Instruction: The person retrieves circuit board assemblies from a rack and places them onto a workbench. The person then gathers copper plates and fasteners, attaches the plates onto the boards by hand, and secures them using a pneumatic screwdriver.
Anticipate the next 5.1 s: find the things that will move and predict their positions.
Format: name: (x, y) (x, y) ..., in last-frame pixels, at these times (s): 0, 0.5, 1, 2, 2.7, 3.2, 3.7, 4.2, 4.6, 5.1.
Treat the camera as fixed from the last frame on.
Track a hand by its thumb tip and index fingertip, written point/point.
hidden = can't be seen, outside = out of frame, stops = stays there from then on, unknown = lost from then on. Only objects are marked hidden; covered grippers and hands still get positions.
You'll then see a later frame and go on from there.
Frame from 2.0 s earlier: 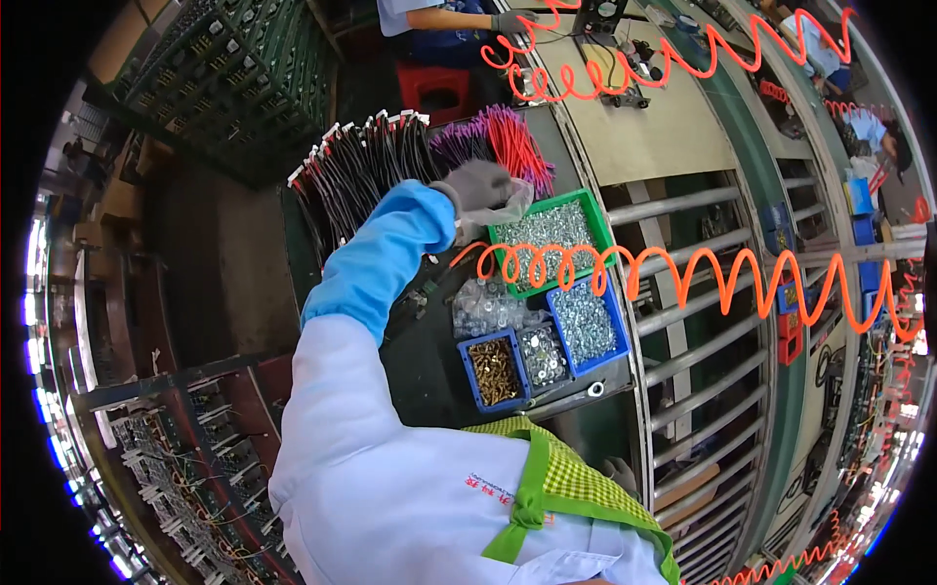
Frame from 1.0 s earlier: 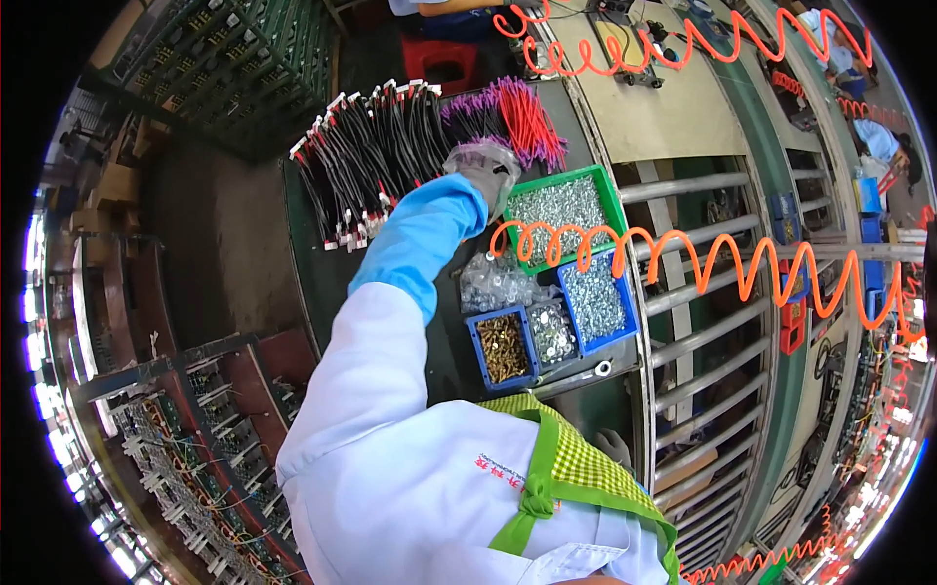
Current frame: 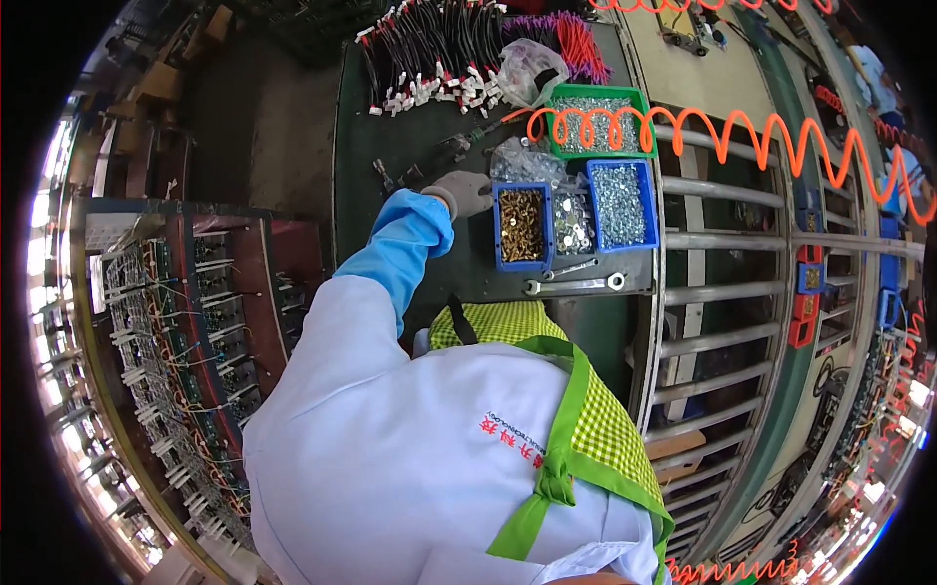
left hand: (493, 202)/(486, 187) (495, 251)/(489, 230) (570, 374)/(575, 355) (490, 534)/(489, 536) (401, 549)/(385, 543) (387, 534)/(374, 525) (270, 565)/(255, 568) (212, 553)/(208, 559) stops
right hand: (593, 392)/(593, 390) (586, 432)/(586, 426) (558, 424)/(565, 416) (399, 455)/(400, 453) (347, 455)/(335, 439) (392, 460)/(379, 440) (291, 479)/(268, 463) unknown

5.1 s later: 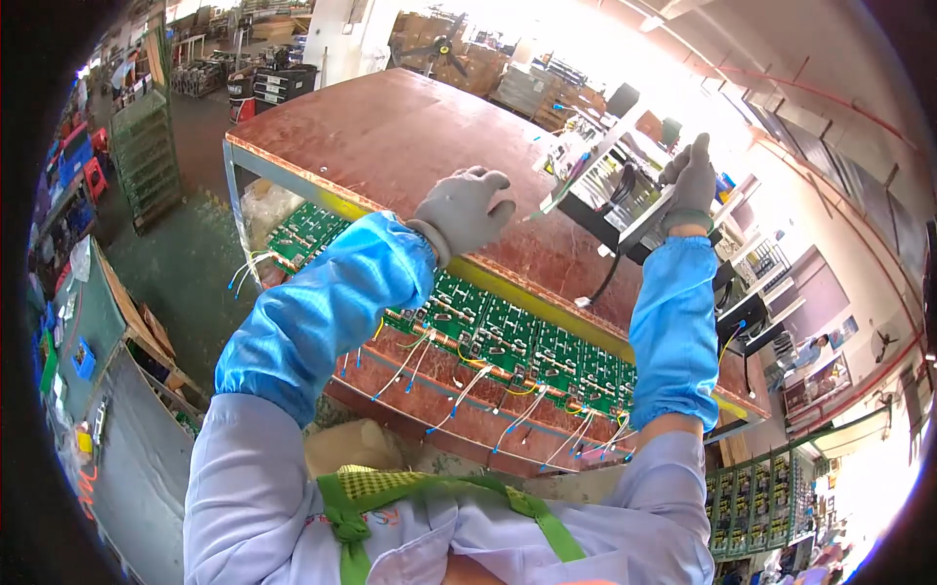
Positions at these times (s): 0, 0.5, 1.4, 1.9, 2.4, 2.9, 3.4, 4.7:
pair of green circuit board assemblies: (615, 178) (606, 219) (151, 528) (139, 527) hidden (128, 540) stops
left hand: (509, 206)/(502, 184) (389, 29)/(405, 44) (122, 492)/(121, 471) (153, 569)/(150, 561) unknown
right hand: (707, 133)/(689, 162) (824, 136)/(786, 153) unknown

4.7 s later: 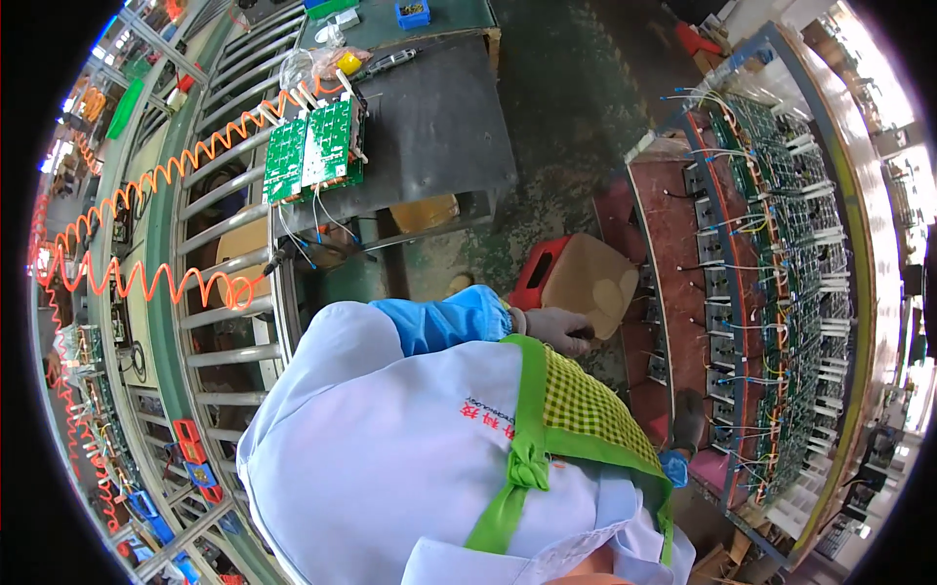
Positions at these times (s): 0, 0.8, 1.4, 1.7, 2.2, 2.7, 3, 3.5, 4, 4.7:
pair of green circuit board assemblies: hidden (888, 438) (888, 438) (895, 428) (898, 424) (897, 414) (901, 406) (914, 350) (467, 117) (463, 130)
left hand: (586, 351)/(591, 334) (746, 308)/(765, 309) (850, 359)/(869, 354) (846, 365)/(862, 354) (846, 362)/(861, 355) (847, 361)/(860, 353) (907, 288)/(904, 283) unknown
right hand: (681, 397)/(685, 390) (734, 515)/(752, 522) unknown

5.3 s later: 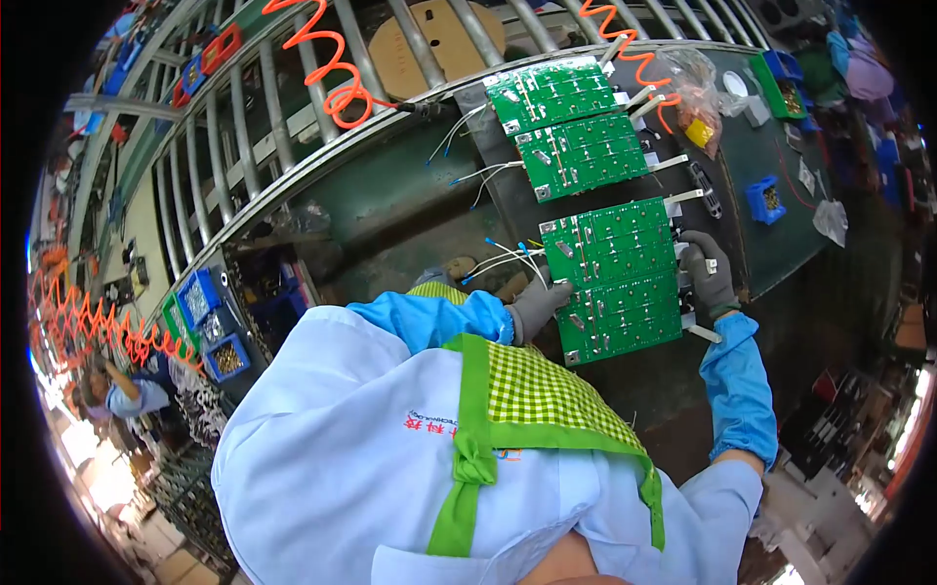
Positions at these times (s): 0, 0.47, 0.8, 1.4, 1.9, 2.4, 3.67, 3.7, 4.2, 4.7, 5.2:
pair of green circuit board assemblies: (615, 279) (621, 273) (622, 273) (617, 265) (625, 248) stops
left hand: (571, 286)/(570, 271) (589, 288)/(590, 266) (577, 281)/(581, 272) (573, 280)/(579, 267) (531, 284)/(527, 272) (419, 295)/(422, 287) (522, 156)/(522, 158) (509, 154)/(510, 155) (534, 171)/(539, 178) (534, 177)/(538, 185) (541, 197)/(540, 205)
right hand: (692, 249)/(684, 239) (690, 251)/(699, 233) (691, 269)/(694, 257) (708, 267)/(709, 243) (708, 237)/(706, 232) (718, 219)/(725, 217) (634, 335)/(639, 335) (629, 326)/(631, 326) (622, 327)/(623, 329) (634, 347)/(636, 347) (657, 320)/(666, 321)

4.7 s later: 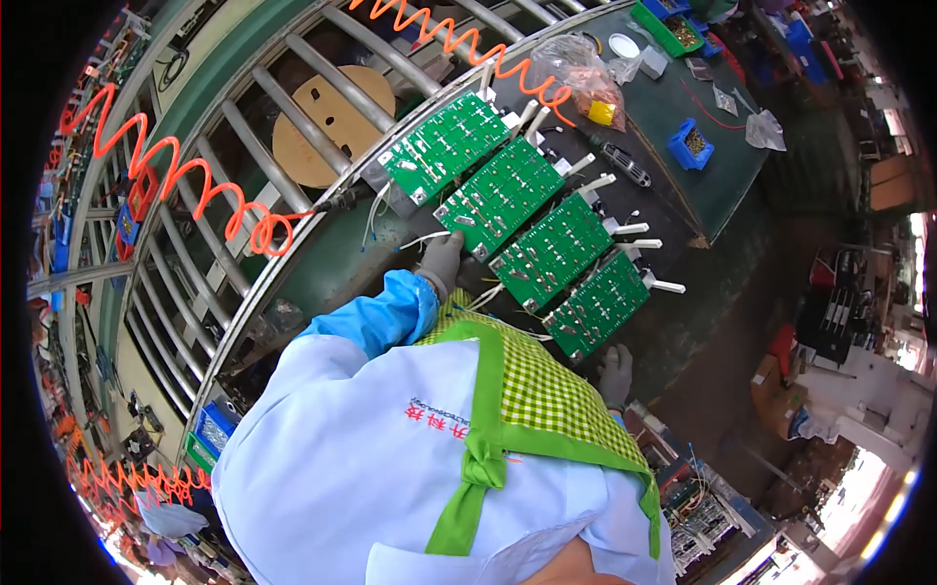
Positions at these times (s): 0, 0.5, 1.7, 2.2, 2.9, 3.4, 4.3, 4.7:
clear bag of copper plates: (580, 80) (580, 80) (593, 110) (593, 100) (591, 82) stops
bent copper plate: hidden hidden hidden hidden hidden (597, 122) (599, 230) (571, 252)
copper plates with holes: hidden hidden hidden hidden hidden (600, 98) (568, 195) (559, 184)
left hand: (458, 230)/(466, 234) (467, 260)/(471, 263) (610, 128)/(610, 125) (622, 121)/(624, 119) (568, 63)/(557, 69) (577, 84)/(596, 103) (550, 182)/(555, 193) (545, 185)/(550, 189)
right hand: (613, 351)/(617, 346) (625, 325)/(636, 319) (590, 361)/(601, 359) (600, 349)/(612, 344) (611, 355)/(624, 349) (609, 214)/(629, 189) (602, 232)/(601, 232) (602, 239)/(607, 239)

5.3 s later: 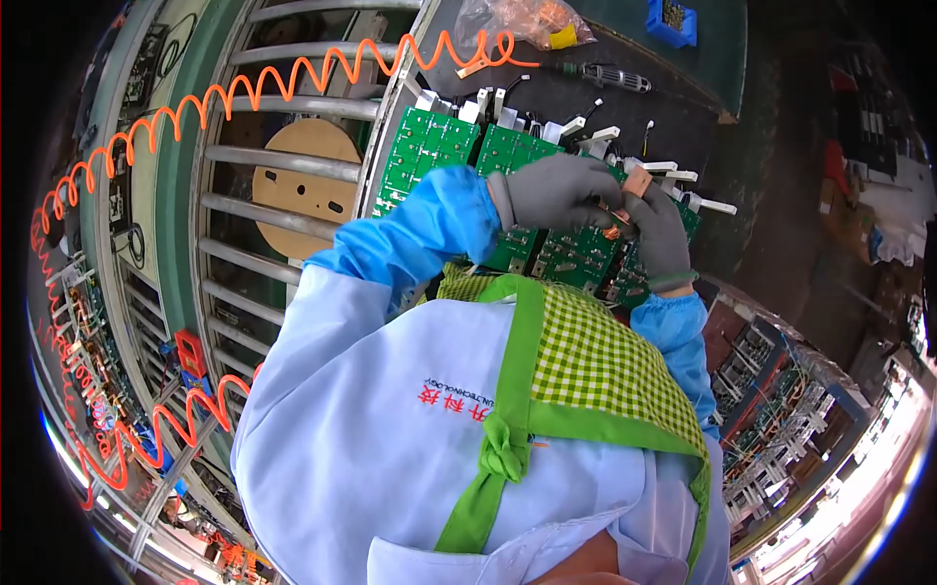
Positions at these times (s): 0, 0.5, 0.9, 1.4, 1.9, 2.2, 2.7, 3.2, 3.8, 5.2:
clear bag of copper plates: (520, 20) (520, 20) (520, 20) (520, 20) (520, 20) (520, 20) (533, 4) (527, 1) (469, 90) hidden
copper plates with holes: (635, 184) (642, 202) (643, 195) (625, 207) (682, 172) (623, 71) hidden hidden hidden hidden
flat copper plate: (474, 66) hidden hidden hidden (588, 242) (586, 244) (586, 244) (586, 244) (586, 244) hidden
left hand: (605, 222)/(616, 200) (522, 44)/(519, 40) (520, 54)/(513, 44) (514, 31)/(503, 13) (583, 234)/(589, 217) (479, 17)/outside outside outside (472, 166)/(455, 134) (418, 481)/(414, 481)
right hand: (628, 195)/(618, 189) (636, 204)/(635, 193) (638, 197)/(639, 192) (624, 214)/(629, 202) (681, 165)/(677, 162) (625, 68)/(626, 57) (487, 36)/(473, 28) (561, 13)/outside (603, 199)/(579, 171) (393, 499)/(387, 496)

